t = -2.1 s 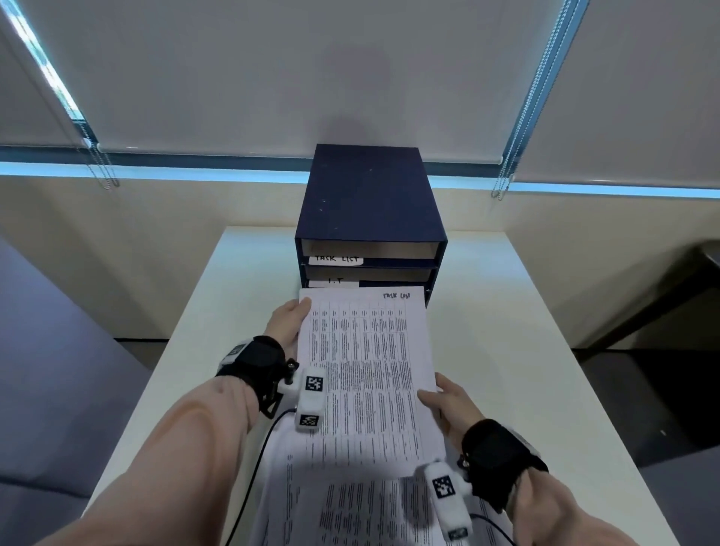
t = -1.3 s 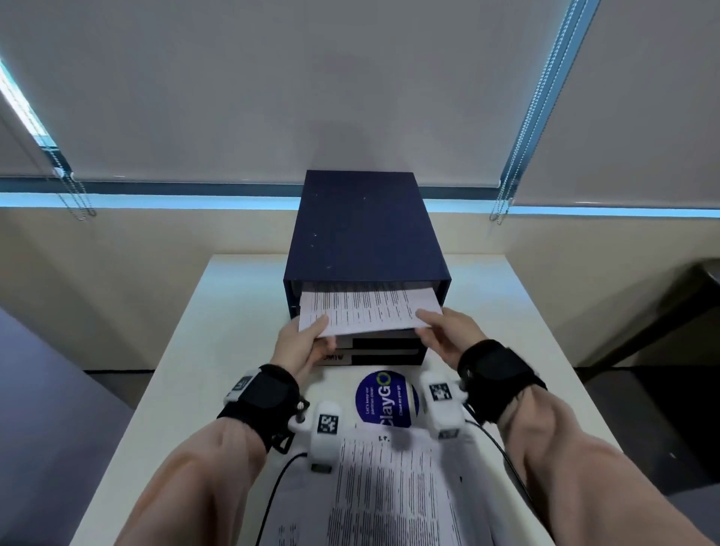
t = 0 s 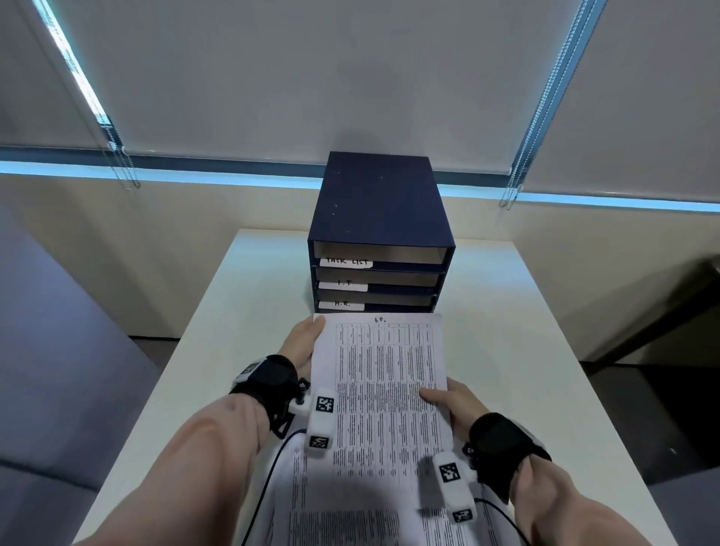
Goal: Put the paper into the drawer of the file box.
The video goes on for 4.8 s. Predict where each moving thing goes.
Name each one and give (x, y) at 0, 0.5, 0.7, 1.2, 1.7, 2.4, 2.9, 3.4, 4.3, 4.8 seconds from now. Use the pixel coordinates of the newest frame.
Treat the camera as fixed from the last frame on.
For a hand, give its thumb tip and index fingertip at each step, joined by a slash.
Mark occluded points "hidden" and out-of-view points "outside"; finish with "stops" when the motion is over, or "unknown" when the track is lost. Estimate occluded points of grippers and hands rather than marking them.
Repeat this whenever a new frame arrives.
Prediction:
printed sheet marked I.T.: (377, 405) (377, 393) (380, 366) (381, 303) hidden hidden hidden hidden hidden hidden
printed sheet marked H.R.: (343, 529) (343, 529) (343, 529) (343, 529) (343, 529) (343, 529) (369, 419) (363, 408) (375, 326) hidden
left hand: (321, 319)/(333, 324) (322, 311)/(324, 313) (336, 312)/(338, 317) (343, 316)/(345, 317) (342, 321)/(347, 327) (316, 446)/(306, 433) (333, 333)/(332, 330) (317, 319)/(324, 321) (335, 315)/(332, 315) (357, 382)/(356, 380)
right hand: (415, 391)/(418, 381) (417, 391)/(429, 376) (419, 368)/(433, 356) (418, 312)/(421, 311) (409, 308)/(399, 304) (434, 406)/(425, 405) (416, 400)/(409, 386) (409, 408)/(405, 390) (407, 319)/(411, 317) (413, 343)/(404, 338)

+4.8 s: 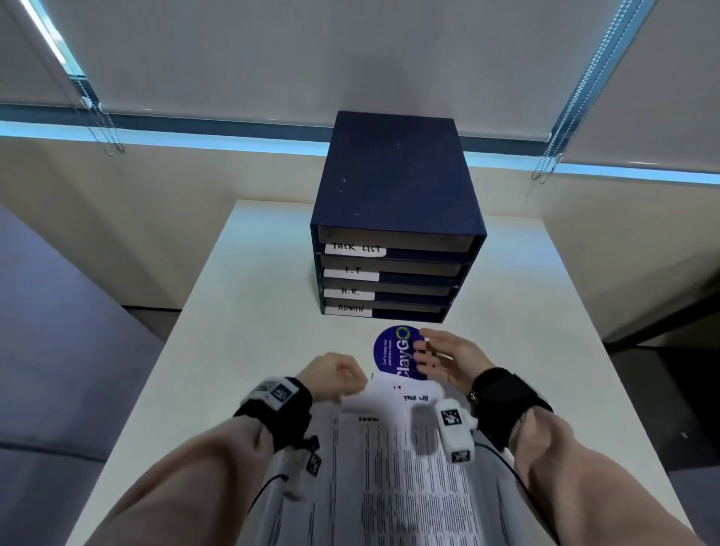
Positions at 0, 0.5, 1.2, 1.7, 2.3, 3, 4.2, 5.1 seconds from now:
printed sheet marked Admin: (414, 484) (393, 444) (394, 384) (392, 364) (383, 332) hidden hidden hidden
printed sheet marked Task List: (382, 405) (382, 405) (382, 405) (382, 405) (382, 405) (382, 405) (375, 410) (390, 271)
left hand: (365, 385)/(364, 381) (354, 374)/(350, 374) (330, 320)/(343, 312) (333, 354)/(332, 355) (339, 336)/(345, 325) (353, 381)/(342, 384) (327, 296)/(339, 294) (338, 284)/(344, 284)
right hand: (429, 341)/(418, 334) (446, 403)/(468, 376) (446, 396)/(459, 378) (439, 390)/(441, 374) (425, 353)/(435, 344) (445, 359)/(431, 351) (439, 382)/(428, 368) (440, 289)/(439, 288)

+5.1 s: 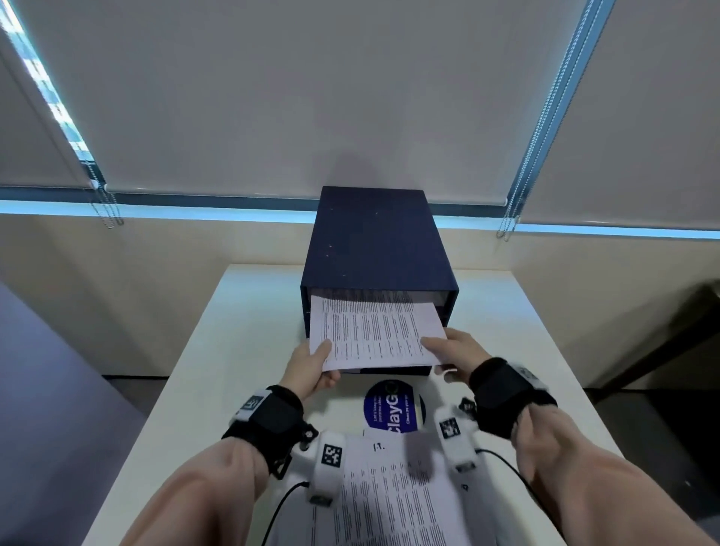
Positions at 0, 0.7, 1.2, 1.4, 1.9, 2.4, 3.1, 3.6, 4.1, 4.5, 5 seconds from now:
printed sheet marked I.T.: (385, 495) (385, 495) (382, 542) (377, 516) (380, 498) (385, 407) hidden hidden hidden hidden hidden
printed sheet marked H.R.: hidden hidden hidden hidden outside outside outside outside (370, 482) (370, 457) (369, 445)
left hand: (327, 341)/(332, 341) (332, 433)/(324, 431) (340, 420)/(339, 423) (331, 387)/(335, 385) (319, 376)/(329, 375) (325, 378)/(329, 382) (330, 328)/(331, 324) (333, 516)/(330, 479) (339, 416)/(343, 410) (317, 372)/(330, 380) (312, 367)/(315, 377)
right hand: (422, 341)/(421, 340) (424, 415)/(414, 411) (436, 452)/(446, 425) (416, 446)/(424, 427) (434, 436)/(423, 420) (441, 428)/(434, 410) (415, 328)/(415, 321) (428, 430)/(419, 430) (417, 473)/(419, 458) (419, 458)/(413, 439) (426, 473)/(428, 447)

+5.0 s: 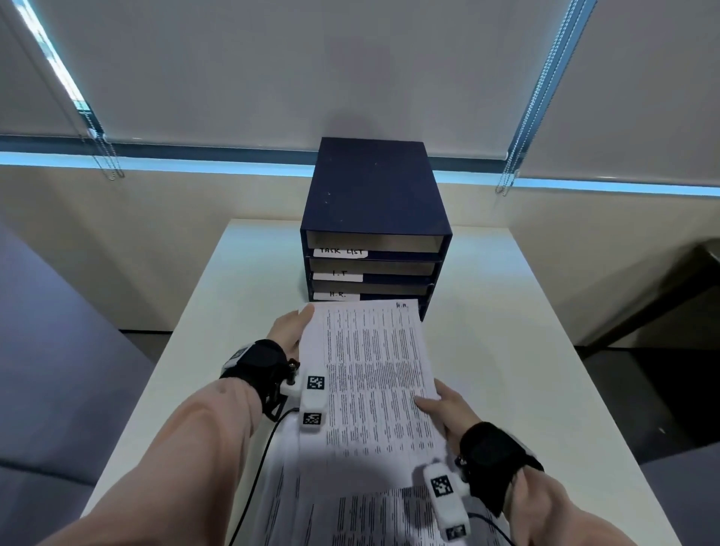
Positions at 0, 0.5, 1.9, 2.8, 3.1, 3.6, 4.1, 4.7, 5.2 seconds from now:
printed sheet marked H.R.: (366, 385) (371, 328) hidden hidden hidden hidden hidden hidden hidden
printed sheet marked Admin: (388, 521) (388, 521) (388, 521) (379, 408) (373, 384) (374, 369) (364, 321) hidden hidden
printed sheet marked Task List: hidden hidden hidden (370, 474) (370, 474) (370, 474) (370, 474) (370, 474) (363, 447)
left hand: (312, 307)/(315, 319) (328, 334)/(337, 339) (340, 405)/(339, 400) (332, 321)/(342, 320) (316, 301)/(330, 297) (326, 358)/(329, 367) (320, 343)/(326, 338) (356, 352)/(353, 355) (342, 358)/(340, 357)
right hand: (416, 398)/(418, 379) (404, 309)/(407, 302) (440, 390)/(432, 384) (422, 372)/(436, 369) (416, 399)/(412, 380) (405, 375)/(422, 367) (401, 343)/(415, 340) (411, 326)/(407, 323) (424, 382)/(433, 366)

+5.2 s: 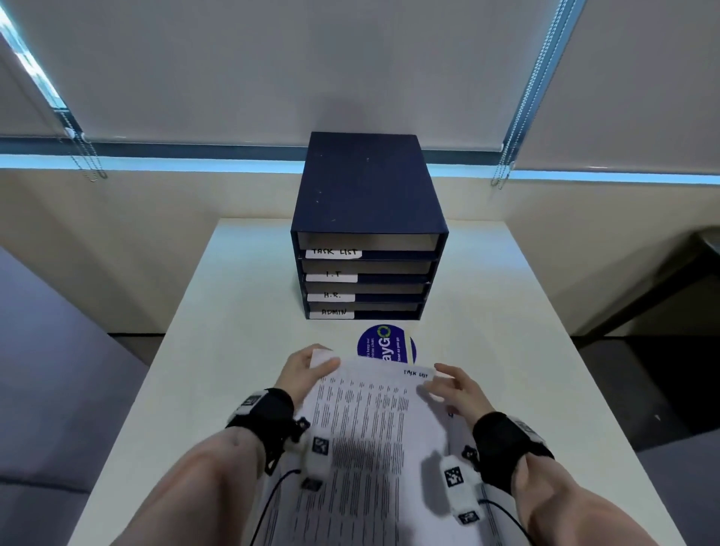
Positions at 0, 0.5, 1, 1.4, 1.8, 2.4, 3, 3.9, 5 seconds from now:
printed sheet marked Task List: (362, 448) (364, 411) (371, 349) (373, 279) (371, 254) hidden hidden hidden hidden
printed sheet marked I.T.: (384, 389) (384, 389) (384, 389) (384, 389) (384, 389) (384, 389) (374, 399) (366, 354) hidden
left hand: (338, 363)/(336, 362) (311, 329)/(320, 327) (316, 278)/(318, 287) (326, 293)/(336, 292) (330, 256)/(333, 251) (342, 384)/(344, 371) (323, 309)/(332, 308) (319, 297)/(313, 300) (349, 425)/(344, 408)
right hand: (423, 386)/(431, 367) (421, 401)/(412, 386) (435, 359)/(426, 343) (424, 260)/(420, 255) (413, 254)/(416, 252) (425, 368)/(415, 363) (407, 375)/(428, 363) (422, 370)/(418, 350) (411, 332)/(401, 323)

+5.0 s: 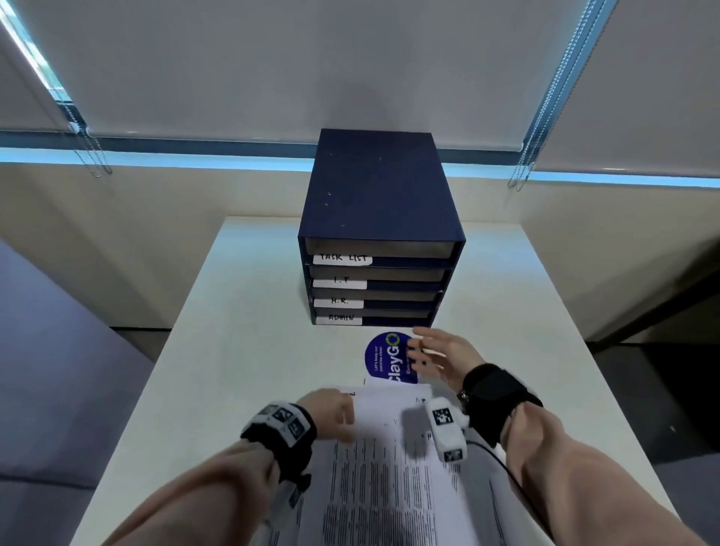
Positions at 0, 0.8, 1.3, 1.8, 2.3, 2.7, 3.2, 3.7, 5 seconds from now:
printed sheet marked H.R.: (380, 478) (375, 403) (374, 403) (375, 332) hidden hidden hidden hidden hidden
printed sheet marked Admin: hidden (371, 476) (371, 476) (371, 476) (371, 476) (371, 476) (372, 456) (377, 423) (374, 335)
left hand: (355, 440)/(350, 420) (318, 307)/(329, 315) (313, 322)/(318, 329) (338, 350)/(344, 351) (334, 298)/(340, 298) (339, 408)/(328, 409) (341, 377)/(341, 375) (312, 321)/(333, 336) (339, 333)/(343, 336)
right hand: (422, 343)/(412, 334) (425, 393)/(417, 376) (414, 412)/(421, 390) (417, 327)/(422, 316) (412, 304)/(411, 295) (418, 355)/(409, 347) (418, 404)/(424, 387) (419, 402)/(413, 385) (411, 340)/(414, 342)

